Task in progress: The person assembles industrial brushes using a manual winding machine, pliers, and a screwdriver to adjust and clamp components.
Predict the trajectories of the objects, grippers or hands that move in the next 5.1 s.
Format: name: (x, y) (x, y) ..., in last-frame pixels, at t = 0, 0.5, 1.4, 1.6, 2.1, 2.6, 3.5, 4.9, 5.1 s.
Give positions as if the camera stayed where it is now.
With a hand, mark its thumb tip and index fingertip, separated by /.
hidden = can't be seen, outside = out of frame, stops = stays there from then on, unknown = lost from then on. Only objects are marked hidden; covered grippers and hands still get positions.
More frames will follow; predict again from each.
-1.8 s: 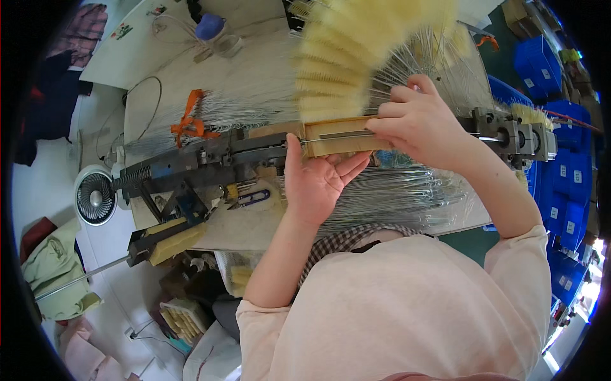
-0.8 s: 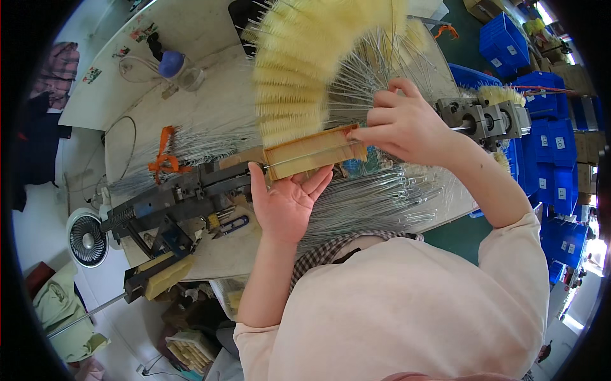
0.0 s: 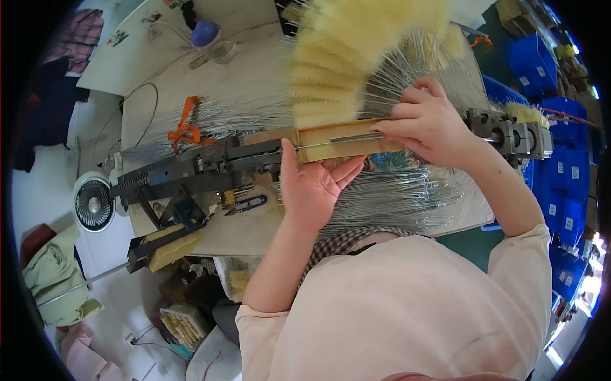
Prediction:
red tray with yellow rim: (347, 140) (344, 142) (347, 139) (348, 140) (348, 140) (346, 141) (347, 139) (351, 157) (351, 157)
flat metal comb: (357, 137) (337, 140) (391, 146) (392, 129) (408, 134) (368, 141) (388, 134) (404, 200) (393, 199)
yellow bristle brush on wire stem: (344, 142) (341, 144) (346, 141) (345, 142) (344, 142) (344, 143) (346, 141) (372, 138) (372, 138)
left hand: (282, 141)/(334, 126) (282, 142)/(334, 126) (280, 143)/(329, 128) (281, 143)/(329, 128) (280, 142)/(328, 129) (278, 144)/(324, 130) (283, 145)/(327, 127) (192, 270)/(193, 266) (179, 267)/(186, 262)
right hand: (397, 141)/(384, 133) (375, 142)/(366, 133) (409, 154)/(400, 146) (422, 143)/(421, 131) (435, 138)/(430, 130) (408, 137)/(403, 129) (417, 184)/(403, 142) (403, 205)/(396, 183) (390, 204)/(380, 185)

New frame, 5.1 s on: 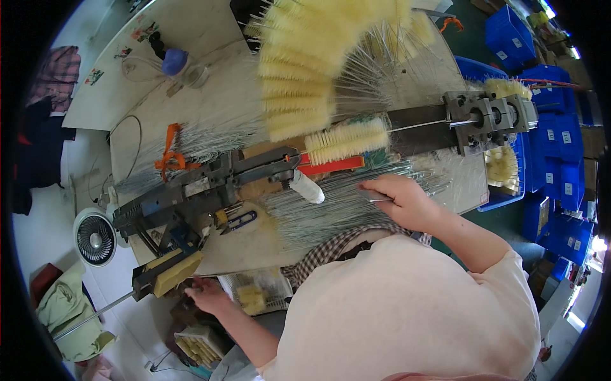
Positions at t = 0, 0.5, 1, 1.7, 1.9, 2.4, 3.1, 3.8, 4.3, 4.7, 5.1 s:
flat metal comb: (378, 197) (313, 184) (410, 143) (420, 182) (430, 187) (501, 159) (443, 161) (509, 123) (441, 101) (443, 88) (403, 148)
yellow bristle brush on wire stem: (347, 141) (347, 141) (344, 132) (316, 122) (308, 120) (299, 127) stops
white wrapped lever handle: (307, 188) (304, 186) (271, 207) (309, 195) (309, 195) (309, 195) (309, 195) (309, 195) (309, 195) (309, 195) (303, 199)
folded metal wire: hidden hidden hidden hidden hidden hidden hidden (408, 130) (368, 129) (389, 137) (360, 160)
left hand: (184, 289)/(191, 284) (201, 277)/(205, 265) (260, 215)/(298, 219) (343, 118)/(352, 51) (324, 100)/(335, 32) (411, 201)/(417, 167) (387, 193)/(381, 186) (362, 142)/(359, 135) (327, 146)/(321, 149) (365, 147)/(359, 146) (312, 186)/(315, 178)
right hand: (376, 203)/(363, 185) (311, 187)/(309, 183) (425, 131)/(414, 123) (432, 187)/(430, 179) (437, 191)/(438, 187) (491, 147)/(488, 142) (430, 162)/(430, 163) (498, 106)/(493, 85) (446, 96)/(428, 77) (442, 88)/(425, 70) (411, 147)/(401, 141)

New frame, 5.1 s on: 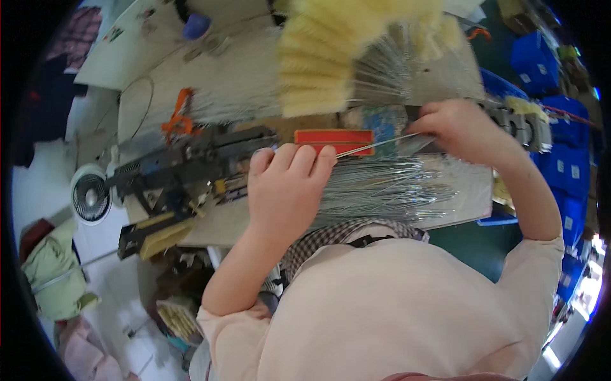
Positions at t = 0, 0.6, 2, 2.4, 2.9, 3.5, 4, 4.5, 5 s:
red tray with yellow rim: (334, 142) (334, 142) (345, 147) (380, 66) (340, 125) (347, 127) (339, 128) stops
flat metal comb: (418, 143) (310, 143) (360, 143) (443, 74) (375, 118) (394, 97) (342, 124) stops
white wrapped lever handle: (311, 171) (300, 177) (285, 166) (285, 166) (285, 166) hidden hidden hidden hidden
folded metal wire: (374, 145) (390, 124) (362, 122) stops
bunch of loose yellow bristles: hidden hidden (203, 211) (398, 158) (323, 132) (320, 135) (316, 130) (336, 128) (329, 128)
left hand: (320, 164)/(326, 156) (305, 159)/(320, 148) (203, 210)/(214, 209) (389, 163)/(388, 179) (322, 140)/(337, 148) (272, 128)/(328, 118) (265, 132)/(327, 114) (268, 129)/(325, 114) (265, 133)/(326, 116)
right hand: (426, 143)/(417, 136) (322, 139)/(305, 127) (375, 143)/(369, 133) (428, 95)/(418, 71) (384, 110)/(370, 93) (384, 114)/(382, 108) (369, 129)/(355, 123) (392, 121)/(378, 115) (371, 147)/(356, 141)

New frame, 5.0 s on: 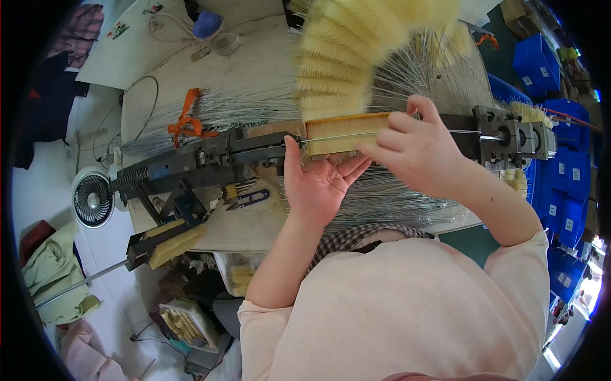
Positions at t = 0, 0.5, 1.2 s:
flat metal comb: (360, 128) (357, 129) (374, 126)
right hand: (389, 156)/(376, 150) (403, 132)/(398, 126) (413, 136)/(403, 126)

